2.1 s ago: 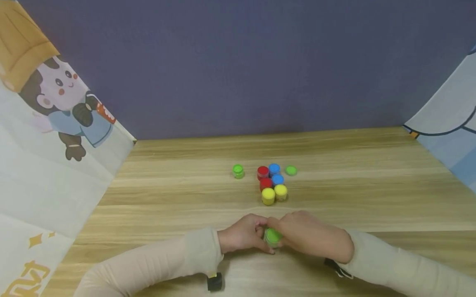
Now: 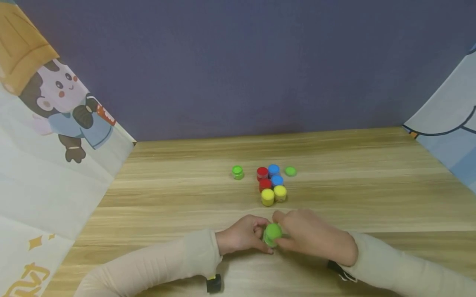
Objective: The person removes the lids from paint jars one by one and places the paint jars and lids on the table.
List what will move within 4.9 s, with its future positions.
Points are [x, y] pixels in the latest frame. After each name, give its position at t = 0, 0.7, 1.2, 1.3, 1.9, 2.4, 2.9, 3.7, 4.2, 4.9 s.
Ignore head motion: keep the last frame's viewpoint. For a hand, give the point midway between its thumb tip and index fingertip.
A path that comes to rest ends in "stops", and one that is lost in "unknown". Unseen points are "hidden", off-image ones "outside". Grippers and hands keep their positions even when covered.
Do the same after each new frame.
green paint jar: [270, 241] [262, 229] [249, 217] [246, 213] [235, 196] [229, 188] [223, 179] [222, 173] [223, 172] [227, 170]
green jar lid: [274, 231] [284, 205] [294, 189] [295, 187] [303, 175] [302, 169] stops
left hand: [277, 248] [269, 237] [256, 223] [252, 218] [241, 199] [235, 192] [227, 183] [228, 176] [229, 175] [231, 172]
right hand: [279, 237] [289, 210] [297, 192] [299, 189] [306, 178] [307, 172] [307, 172] [308, 174] [306, 177] [289, 191]

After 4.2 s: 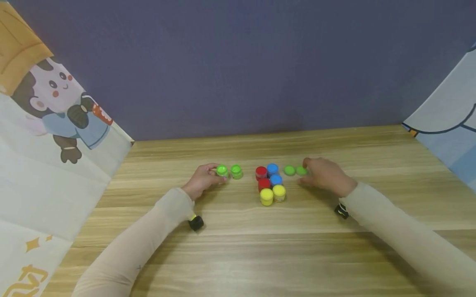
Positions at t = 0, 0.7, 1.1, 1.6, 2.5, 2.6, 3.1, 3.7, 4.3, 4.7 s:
yellow paint jar: [279, 196] [279, 196] [281, 192] [281, 191] [281, 191] [282, 191] [281, 206] [273, 226] [273, 242] [273, 243]
yellow jar lid: [279, 191] [279, 191] [281, 186] [280, 185] [281, 185] [282, 186] [281, 201] [273, 220] [273, 236] [272, 237]
left hand: [227, 175] [230, 172] [229, 172] [230, 172] [221, 173] [221, 173] [217, 183] [236, 206] [266, 235] [272, 241]
right hand: [305, 176] [288, 190] [285, 192] [284, 190] [285, 191] [285, 191] [283, 207] [276, 225] [275, 240] [275, 243]

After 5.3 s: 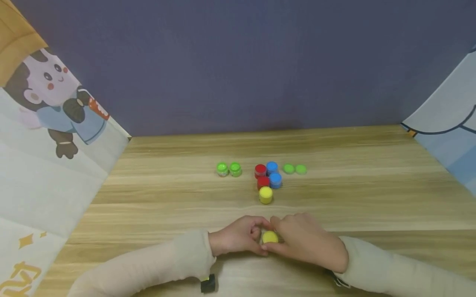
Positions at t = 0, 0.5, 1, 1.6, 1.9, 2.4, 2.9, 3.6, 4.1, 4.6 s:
yellow paint jar: [267, 243] [266, 244] [265, 244] [272, 233] [274, 235] [272, 233] [271, 232] [272, 233] [273, 235] [276, 235]
yellow jar lid: [270, 238] [269, 237] [268, 237] [274, 228] stops
left hand: [274, 246] [277, 247] [276, 247] [281, 238] stops
right hand: [272, 244] [271, 246] [270, 248] [275, 233] [279, 231] [275, 231] [280, 235] [278, 235] [277, 233] [276, 229]

